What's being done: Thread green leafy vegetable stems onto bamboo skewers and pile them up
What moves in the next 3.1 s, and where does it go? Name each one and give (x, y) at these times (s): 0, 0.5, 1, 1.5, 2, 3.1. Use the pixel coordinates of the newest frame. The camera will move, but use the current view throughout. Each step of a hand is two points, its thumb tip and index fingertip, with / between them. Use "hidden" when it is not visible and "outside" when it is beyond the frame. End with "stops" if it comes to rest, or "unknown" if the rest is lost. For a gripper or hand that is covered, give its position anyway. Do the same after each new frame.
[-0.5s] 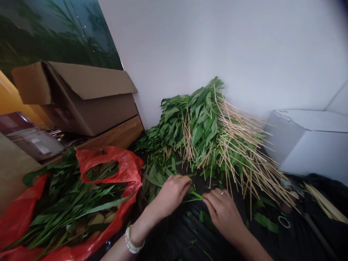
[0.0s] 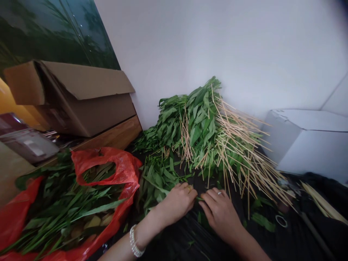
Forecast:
thin green leafy stem: (197, 198) (198, 201) (188, 200) (197, 187) hidden hidden
left hand: (194, 200)/(194, 200) (197, 205)/(195, 207) (189, 177)/(191, 184) (193, 182)/(197, 181) (159, 155)/(157, 145) (171, 156)/(171, 158)
right hand: (202, 200)/(201, 203) (203, 203)/(203, 213) (201, 199)/(198, 203) (203, 198)/(203, 193) (203, 196)/(201, 191) (203, 197)/(200, 193)

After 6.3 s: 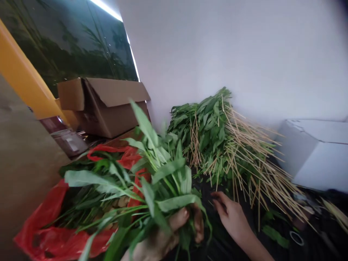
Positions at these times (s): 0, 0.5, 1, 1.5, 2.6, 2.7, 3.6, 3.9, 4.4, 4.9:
bunch of water spinach: (155, 190) (184, 206) (189, 211) (195, 218) (190, 210) stops
water spinach stalk with narrow leaves: hidden hidden hidden hidden (218, 181) (218, 179) (210, 186) (210, 188) (210, 188) (207, 190)
left hand: (180, 212)/(189, 219) (224, 209)/(224, 203) unknown
right hand: (214, 200)/(210, 197) (221, 195)/(215, 190) (224, 195)/(218, 191) (220, 196)/(215, 197) (217, 196)/(220, 201) (218, 194)/(221, 201) (219, 198)/(220, 203) (217, 198)/(220, 206) (217, 197)/(219, 205) (214, 200)/(216, 208)

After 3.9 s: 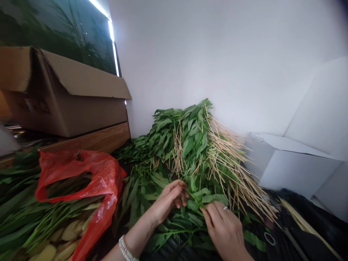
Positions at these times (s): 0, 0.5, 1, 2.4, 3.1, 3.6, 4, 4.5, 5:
water spinach stalk with narrow leaves: (197, 197) (196, 198) (193, 201) (187, 201) (185, 199) (193, 194) (196, 200) (192, 196) (198, 191)
left hand: (183, 185)/(187, 190) (188, 191)/(186, 189) (189, 193)/(183, 189) (182, 189)/(180, 184) (174, 178)/(170, 179) (170, 176)/(171, 170) (194, 203)/(198, 199) (180, 189)/(185, 189) (156, 170)/(158, 171)
right hand: (205, 209)/(207, 218) (204, 208)/(206, 217) (201, 211)/(202, 222) (197, 214)/(199, 225) (198, 214)/(197, 219) (206, 206)/(201, 205) (203, 207)/(197, 206) (203, 205)/(200, 206) (211, 202)/(207, 203)

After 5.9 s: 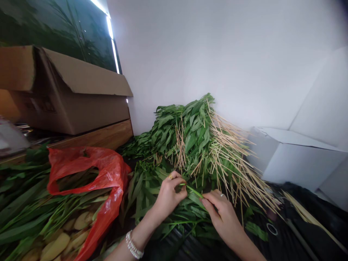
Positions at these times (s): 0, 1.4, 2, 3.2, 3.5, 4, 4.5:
water spinach stalk with narrow leaves: (194, 191) (194, 194) (197, 192) (197, 198) (202, 200) (197, 200) (195, 197)
left hand: (182, 185)/(187, 186) (184, 190)/(187, 194) (162, 169)/(162, 175) (183, 188)/(185, 193) (176, 175)/(177, 181) (195, 200)/(199, 201) (191, 197)/(192, 201)
right hand: (205, 198)/(203, 207) (205, 200)/(198, 197) (210, 198)/(203, 196) (208, 200)/(200, 204) (211, 200)/(201, 196) (207, 202)/(198, 196) (203, 204)/(197, 206)

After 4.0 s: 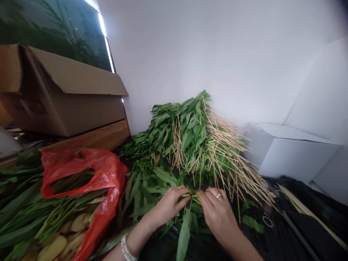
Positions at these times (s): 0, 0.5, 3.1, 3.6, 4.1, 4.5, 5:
handful of plucked green leaves: hidden hidden outside outside (137, 185) (138, 184) hidden
left hand: (192, 197)/(196, 198) (188, 195)/(189, 198) outside (121, 193)/(123, 197) (150, 156)/(147, 154) (144, 153)/(143, 148) (154, 183)/(156, 181)
right hand: (203, 198)/(195, 193) (200, 201)/(194, 203) (200, 203)/(201, 207) (197, 220)/(197, 227) (198, 215)/(195, 218) (203, 196)/(201, 202) (201, 198)/(199, 201)

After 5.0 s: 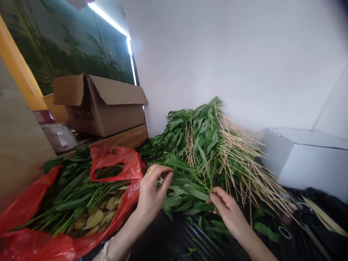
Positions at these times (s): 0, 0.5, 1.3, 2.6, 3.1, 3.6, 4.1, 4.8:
branching water spinach stalk: (197, 178) (196, 179) (199, 187) (210, 180) (205, 183) (198, 181) (195, 190) (194, 191)
left hand: (170, 173)/(171, 173) (170, 182)/(167, 185) (192, 188)/(196, 186) (153, 164)/(154, 161) outside outside (197, 197)/(199, 195) (179, 175)/(180, 177)
right hand: (209, 193)/(208, 198) (210, 193)/(208, 195) (206, 196)/(204, 203) (222, 186)/(217, 188) (218, 188)/(213, 190) (211, 193)/(208, 197) (204, 200)/(201, 205) (205, 201)/(200, 202)

